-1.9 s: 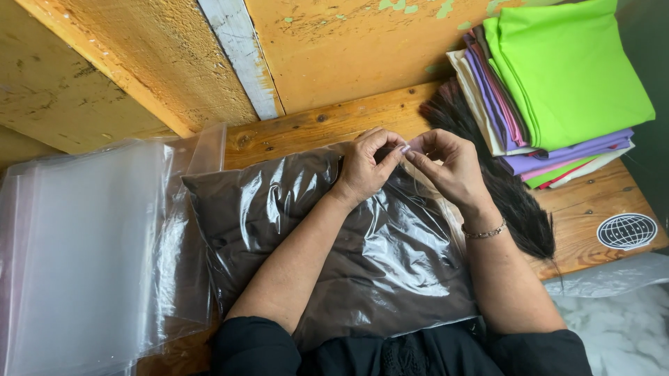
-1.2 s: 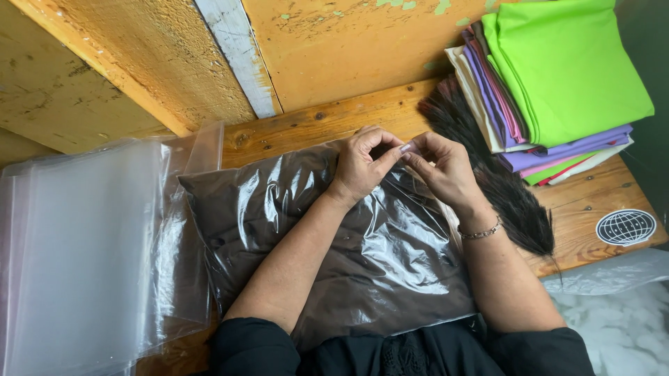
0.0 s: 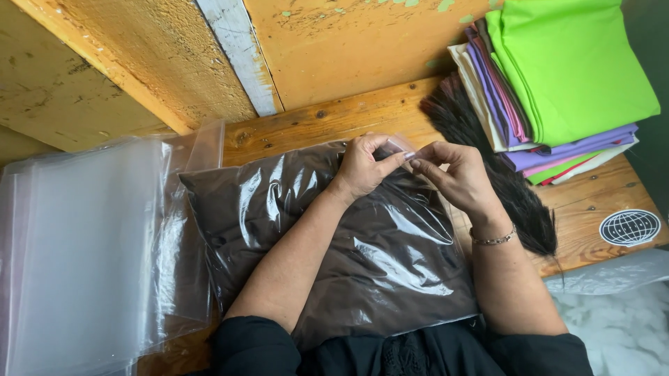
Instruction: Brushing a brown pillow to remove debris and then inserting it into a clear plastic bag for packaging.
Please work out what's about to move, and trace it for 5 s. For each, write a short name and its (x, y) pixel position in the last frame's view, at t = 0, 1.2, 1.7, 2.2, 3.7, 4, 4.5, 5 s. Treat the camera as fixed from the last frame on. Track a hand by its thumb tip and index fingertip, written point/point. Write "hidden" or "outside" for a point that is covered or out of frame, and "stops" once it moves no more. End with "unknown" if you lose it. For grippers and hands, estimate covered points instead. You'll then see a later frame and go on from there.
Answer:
brown pillow in clear plastic zip bag: (329, 242) (330, 243) (329, 242) (329, 241) (338, 237) (338, 236) (338, 229) (329, 231)
left hand: (411, 155)/(408, 153) (412, 156)/(411, 152) (413, 162)/(414, 155) (403, 141)/(402, 145) (429, 199)/(422, 158) (429, 201)/(422, 158) (421, 180)/(408, 137) (353, 216)/(333, 175)
right hand: (411, 164)/(411, 161) (427, 176)/(425, 173) (421, 186)/(424, 166) (423, 167)/(423, 163) (434, 159)/(446, 155) (445, 180)/(446, 182) (441, 160)/(444, 159) (403, 177)/(423, 139)

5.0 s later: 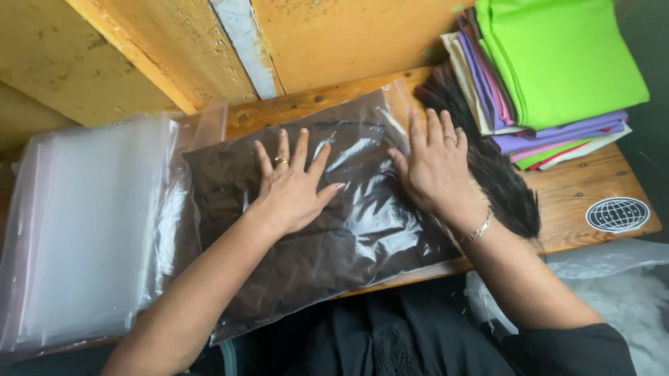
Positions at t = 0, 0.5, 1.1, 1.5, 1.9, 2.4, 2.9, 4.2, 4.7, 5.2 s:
left hand: (341, 189)/(325, 151) (337, 214)/(317, 175) (338, 217)/(316, 173) (330, 210)/(309, 170) (342, 241)/(318, 201) (341, 244)/(318, 202) (341, 245)/(317, 205) (430, 206)/(431, 167) (430, 215)/(430, 181) (429, 215)/(428, 181)
right hand: (392, 155)/(412, 121) (340, 230)/(350, 181) (345, 229)/(356, 181) (355, 245)/(365, 194) (354, 243)/(366, 192) (432, 199)/(442, 179) (452, 213)/(460, 209) (425, 222)/(434, 234) (449, 227)/(446, 233) (465, 230)/(471, 241)

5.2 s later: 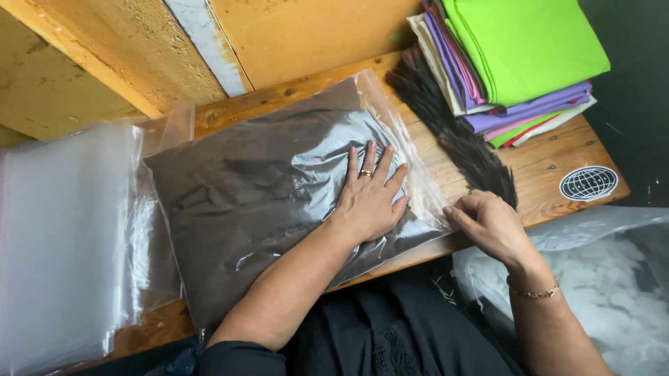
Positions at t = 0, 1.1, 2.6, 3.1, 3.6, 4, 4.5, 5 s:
left hand: (408, 203)/(405, 170) (414, 198)/(407, 171) (396, 177)/(403, 150) (397, 174)/(405, 148) (397, 174)/(405, 148) (397, 174)/(404, 147) (399, 174)/(404, 147) (402, 169)/(404, 143)
right hand: (445, 215)/(452, 224) (448, 229)/(439, 219) (451, 205)/(444, 187) (412, 185)/(407, 162) (410, 191)/(410, 168) (431, 236)/(434, 210) (457, 236)/(459, 223) (440, 213)/(445, 213)

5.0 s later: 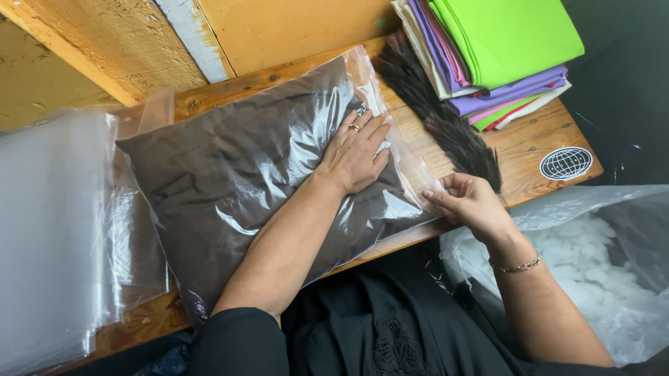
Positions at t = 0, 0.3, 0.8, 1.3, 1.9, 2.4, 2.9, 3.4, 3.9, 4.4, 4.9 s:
left hand: (389, 151)/(390, 126) (389, 152)/(387, 129) (386, 155)/(386, 129) (383, 152)/(386, 109) (378, 151)/(382, 109) (382, 154)/(386, 114) (382, 154)/(382, 126) (383, 153)/(387, 130) (383, 154)/(389, 125) (382, 153)/(382, 126) (385, 153)/(390, 128)
right hand: (426, 193)/(431, 194) (431, 197)/(434, 205) (434, 205)/(439, 216) (390, 139)/(398, 148) (405, 169)/(411, 178) (427, 196)/(429, 210) (423, 192)/(427, 194) (425, 191)/(425, 192) (415, 187)/(415, 190) (413, 181)/(420, 190) (417, 183)/(421, 186)

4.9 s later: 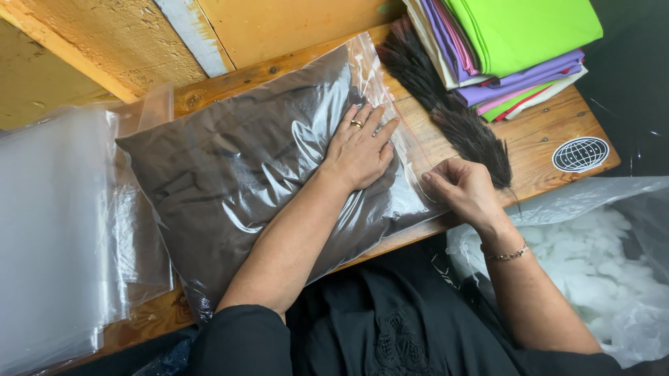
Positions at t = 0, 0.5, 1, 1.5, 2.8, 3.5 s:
left hand: (392, 146)/(397, 120) (391, 145)/(398, 111) (428, 148)/(402, 167) (421, 150)/(401, 169) (268, 152)/(236, 126) (274, 153)/(246, 128)
right hand: (425, 177)/(430, 180) (425, 179)/(427, 181) (427, 176)/(429, 179) (421, 186)/(423, 179) (297, 183)/(303, 139) (297, 182)/(302, 137)

